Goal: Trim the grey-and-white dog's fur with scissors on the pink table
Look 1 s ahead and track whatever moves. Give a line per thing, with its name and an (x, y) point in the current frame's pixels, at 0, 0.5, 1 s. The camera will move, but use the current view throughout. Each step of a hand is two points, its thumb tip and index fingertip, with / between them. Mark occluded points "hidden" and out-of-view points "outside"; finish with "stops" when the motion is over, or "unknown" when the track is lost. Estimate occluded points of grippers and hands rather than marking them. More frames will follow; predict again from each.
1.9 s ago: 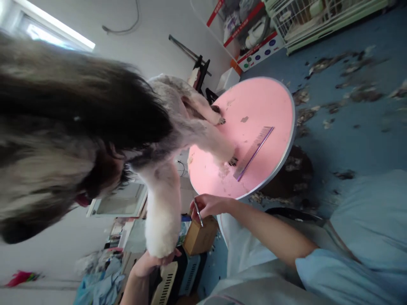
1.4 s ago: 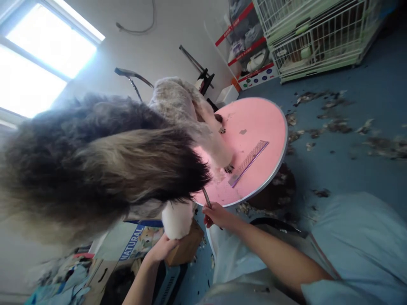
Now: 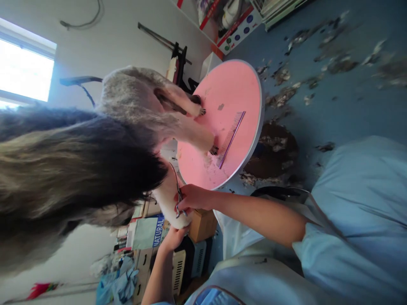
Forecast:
right hand: (176, 212)/(176, 206) (177, 204)/(175, 197) (180, 200)/(178, 198)

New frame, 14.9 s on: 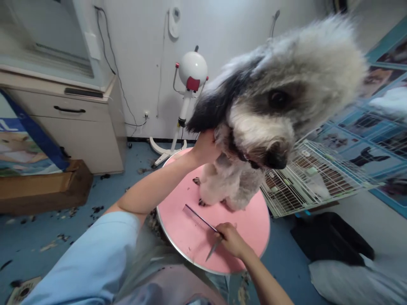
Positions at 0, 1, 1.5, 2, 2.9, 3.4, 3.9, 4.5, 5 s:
silver grooming scissors: (216, 243) (233, 206) (237, 208) (239, 214) (228, 215) (223, 211) (222, 217) (217, 217) (227, 220)
purple metal comb: (202, 220) (206, 233) stops
grey-and-white dog: (254, 136) (248, 136) hidden hidden (249, 141) (246, 141) (244, 140) (240, 141) (241, 141)
left hand: (225, 138)/(226, 144) (222, 130)/(219, 130) unknown
right hand: (216, 231)/(219, 240) (252, 222)/(230, 220) (255, 220)/(233, 219) (253, 223)/(234, 221) (243, 225)/(227, 224) (238, 222)/(222, 222) (231, 225)/(217, 222) (226, 228)/(214, 224) (239, 234)/(224, 228)

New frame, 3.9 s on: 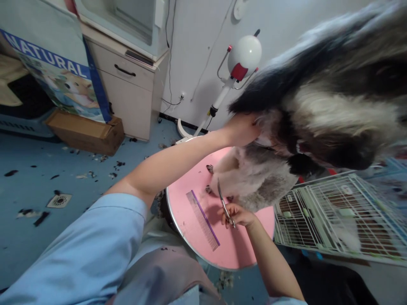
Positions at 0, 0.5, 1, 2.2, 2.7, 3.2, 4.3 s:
silver grooming scissors: (226, 211) (220, 209) (232, 213) (228, 206) (222, 200) (221, 208) (210, 200)
grey-and-white dog: (286, 136) (281, 135) (283, 134) hidden (282, 128) (283, 132) (276, 128)
left hand: (259, 123)/(263, 127) (258, 123)/(261, 130) (269, 123)/(269, 128) unknown
right hand: (232, 222)/(218, 214) (226, 222)/(215, 214) (241, 231)/(225, 220) (233, 220)/(221, 209) (233, 214)/(217, 209) (223, 218)/(215, 212) (208, 211)/(203, 203)

